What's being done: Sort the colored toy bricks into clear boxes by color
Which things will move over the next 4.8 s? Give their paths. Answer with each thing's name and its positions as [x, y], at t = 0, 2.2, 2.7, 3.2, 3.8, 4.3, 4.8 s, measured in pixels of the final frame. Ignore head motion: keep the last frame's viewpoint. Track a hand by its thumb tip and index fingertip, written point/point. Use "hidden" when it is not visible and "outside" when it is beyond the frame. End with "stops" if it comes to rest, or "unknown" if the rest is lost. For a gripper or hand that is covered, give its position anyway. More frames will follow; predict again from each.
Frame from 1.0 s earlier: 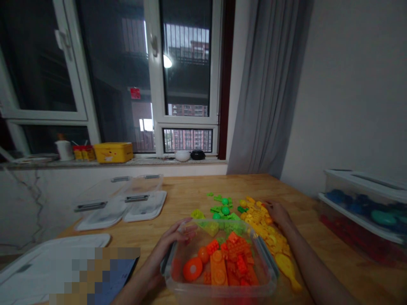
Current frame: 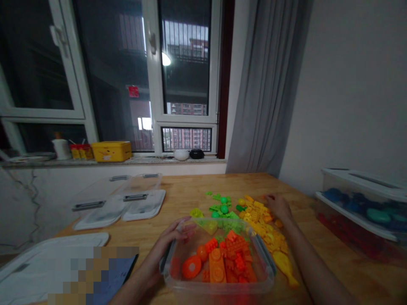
clear box of orange bricks: [218, 260] [218, 264] [218, 265] [218, 278] [218, 297] stops
white lid with gray handle: [49, 265] hidden hidden [216, 246] [215, 253] stops
right hand: [266, 195]/[264, 197] [265, 274]/[265, 243] unknown

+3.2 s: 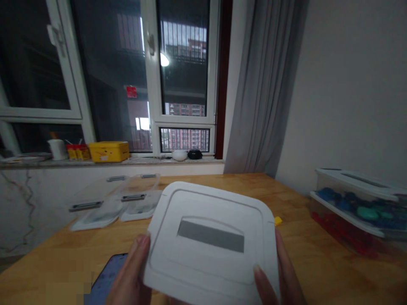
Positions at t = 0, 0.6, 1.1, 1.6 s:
clear box of orange bricks: [215, 277] [216, 295] stops
white lid with gray handle: [212, 241] [212, 250] stops
left hand: [148, 237]/[160, 231] [172, 246]/[164, 230] [164, 242]/[153, 231] [173, 255]/[154, 241]
right hand: [258, 264]/[275, 232] [248, 237]/[248, 223] [252, 236]/[260, 225] [255, 249]/[269, 230]

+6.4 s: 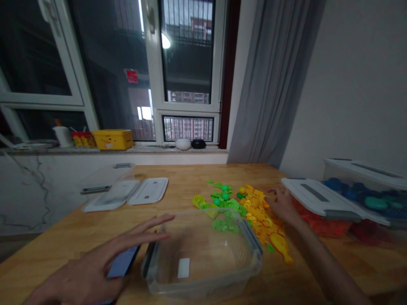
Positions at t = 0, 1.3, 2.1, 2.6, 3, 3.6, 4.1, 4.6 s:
clear box with gray latches: [203, 252] [223, 249] [217, 245] stops
yellow brick: hidden hidden [239, 203] [243, 252] stops
yellow striped toy piece: hidden hidden hidden hidden hidden hidden [247, 196] [217, 247]
left hand: [155, 267]/[163, 231] [190, 221]/[202, 210] [188, 219]/[198, 207] stops
right hand: [266, 196]/[268, 192] [253, 198]/[254, 195] [243, 204]/[238, 197] [256, 185]/[253, 185] [259, 195]/[259, 196] [256, 197]/[258, 196] [249, 191]/[247, 188] [237, 207]/[237, 207]

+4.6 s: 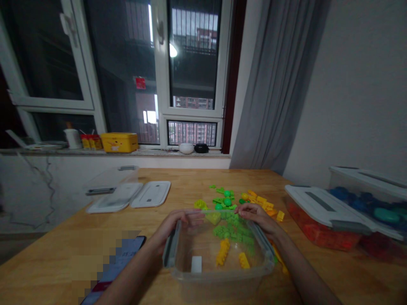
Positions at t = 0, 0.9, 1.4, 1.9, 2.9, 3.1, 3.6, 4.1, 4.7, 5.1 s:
yellow brick: hidden hidden hidden [268, 205] [248, 216] [233, 256] stops
round yellow piece: hidden hidden hidden hidden hidden hidden hidden hidden [244, 208] [226, 245]
right hand: [240, 213]/[239, 214] [268, 206]/[268, 207] [263, 213]/[264, 209] [263, 208]/[265, 204] [248, 208]/[243, 206] [253, 202]/[248, 202] [259, 206]/[261, 209] [257, 207]/[259, 213] [249, 209]/[243, 204] [250, 208]/[246, 203]

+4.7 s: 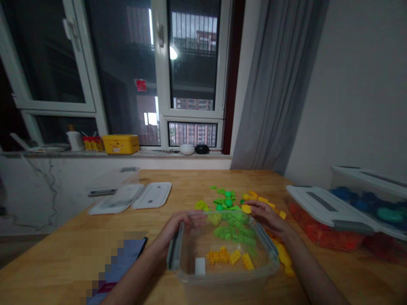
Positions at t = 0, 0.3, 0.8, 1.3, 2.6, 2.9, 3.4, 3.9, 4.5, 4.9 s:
round yellow piece: [246, 208] [228, 245] stops
large yellow brick: [282, 215] [282, 215] hidden hidden [248, 204] [243, 219] [236, 254] stops
yellow brick: hidden hidden hidden hidden hidden hidden hidden [273, 207] [274, 207] [252, 196]
right hand: [250, 209]/[245, 205] [252, 208]/[248, 203] [279, 205]/[277, 201] [279, 214]/[277, 209] [249, 209]/[245, 202] [246, 219]/[240, 210] [266, 194]/[265, 193] [270, 209]/[270, 204] [271, 210]/[271, 203] [254, 198]/[254, 194]

